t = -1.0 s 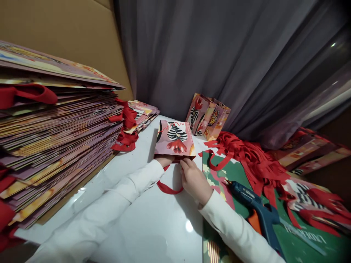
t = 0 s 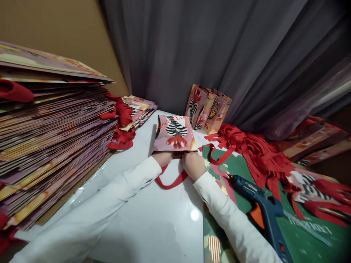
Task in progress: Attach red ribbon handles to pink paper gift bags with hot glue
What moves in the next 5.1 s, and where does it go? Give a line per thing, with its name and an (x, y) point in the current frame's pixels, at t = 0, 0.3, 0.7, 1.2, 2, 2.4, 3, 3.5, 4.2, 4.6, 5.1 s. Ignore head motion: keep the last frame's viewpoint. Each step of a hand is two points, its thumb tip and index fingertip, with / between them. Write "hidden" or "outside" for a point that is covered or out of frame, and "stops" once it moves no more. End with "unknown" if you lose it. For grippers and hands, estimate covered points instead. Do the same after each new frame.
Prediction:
pink paper gift bag: (175, 135) (177, 136) (175, 135) (174, 137) (174, 132) (174, 131) (173, 131) (166, 129) (168, 130) (177, 133) (173, 135)
left hand: (178, 151)/(181, 144) (173, 161)/(181, 147) (173, 161)/(175, 149) (164, 161)/(166, 157) (161, 146)/(165, 145) (162, 146)/(166, 143) (162, 146)/(166, 142) (159, 142)/(162, 138) (161, 144)/(165, 140) (171, 153)/(178, 148) (167, 151)/(172, 148)
right hand: (185, 155)/(184, 155) (186, 157)/(183, 155) (186, 157)/(185, 157) (188, 156)/(186, 158) (192, 148)/(189, 149) (187, 147)/(185, 143) (187, 148)/(183, 146) (213, 140)/(219, 146) (198, 146)/(188, 144) (183, 149)/(182, 151) (185, 149)/(182, 150)

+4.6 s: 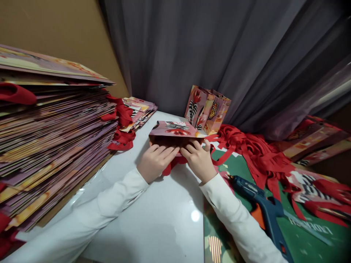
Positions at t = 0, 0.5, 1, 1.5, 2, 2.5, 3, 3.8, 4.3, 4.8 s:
left hand: (171, 154)/(178, 149) (167, 151)/(171, 149) (160, 147)/(167, 147) (159, 145)/(159, 147) (161, 146)/(162, 146) (160, 145)/(160, 144) (160, 146)/(162, 143) stops
right hand: (183, 150)/(182, 152) (185, 149)/(181, 151) (192, 146)/(188, 149) (196, 144)/(191, 146) (197, 145)/(190, 146) (191, 147)/(185, 145) (218, 136)/(214, 124) (220, 133)/(222, 130) (228, 131)/(229, 119) (241, 120)/(226, 113)

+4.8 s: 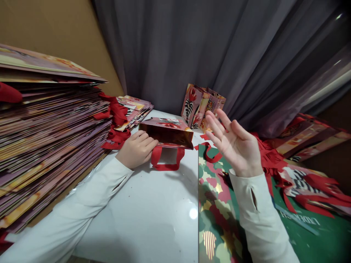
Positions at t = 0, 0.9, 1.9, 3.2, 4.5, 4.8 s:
pink paper gift bag: (166, 134) (170, 136) (167, 138) (173, 139) (167, 136) (175, 133)
left hand: (155, 146)/(158, 144) (162, 152)/(167, 149) unknown
right hand: (232, 118)/(218, 111) (177, 151)/(176, 153) (186, 144)/(182, 149) (190, 136)/(203, 116) (185, 144)/(185, 132) (191, 143)/(206, 117)

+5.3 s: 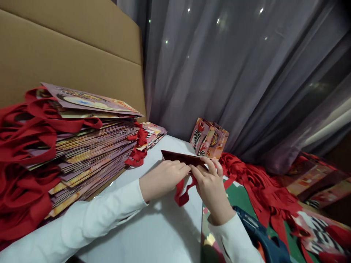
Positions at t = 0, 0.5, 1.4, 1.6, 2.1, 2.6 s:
pink paper gift bag: (184, 164) (182, 164) (183, 163) (184, 162) (190, 155) (186, 161)
left hand: (182, 175)/(186, 175) (170, 176)/(178, 177) (175, 169)/(170, 169) (167, 161)/(167, 165) (170, 156)/(180, 154) (173, 152)/(176, 152)
right hand: (197, 172)/(187, 167) (193, 177)/(184, 179) (198, 168)/(196, 173) (200, 167)/(199, 173) (201, 166)/(200, 171) (185, 171)/(185, 173)

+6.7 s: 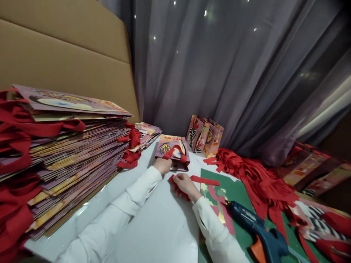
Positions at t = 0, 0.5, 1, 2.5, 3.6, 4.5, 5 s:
pink paper gift bag: (172, 152) (174, 152) (176, 152) (177, 150) (179, 150) (179, 148) (178, 147)
right hand: (172, 177)/(173, 182) (170, 170)/(171, 177) (172, 168)/(173, 176) (175, 168)/(177, 173) (173, 167)/(172, 175) (176, 166)/(173, 175) (176, 166)/(174, 176)

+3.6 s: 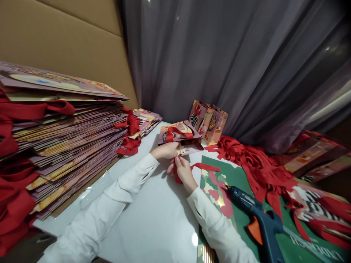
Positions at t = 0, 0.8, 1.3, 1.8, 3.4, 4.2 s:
pink paper gift bag: (180, 137) (180, 135) (179, 134) (163, 122) (175, 138) (175, 136)
red ribbon strip: (196, 166) (197, 165) (197, 165) (178, 154) (185, 173) (185, 174)
left hand: (174, 156)/(179, 151) (177, 155)/(179, 157) (179, 152)/(181, 155) (163, 133)/(166, 129) (181, 155)/(182, 150) (181, 151)/(182, 146)
right hand: (174, 154)/(173, 162) (177, 153)/(174, 162) (177, 153)/(175, 163) (182, 166)/(185, 178) (181, 156)/(182, 162) (184, 153)/(184, 159)

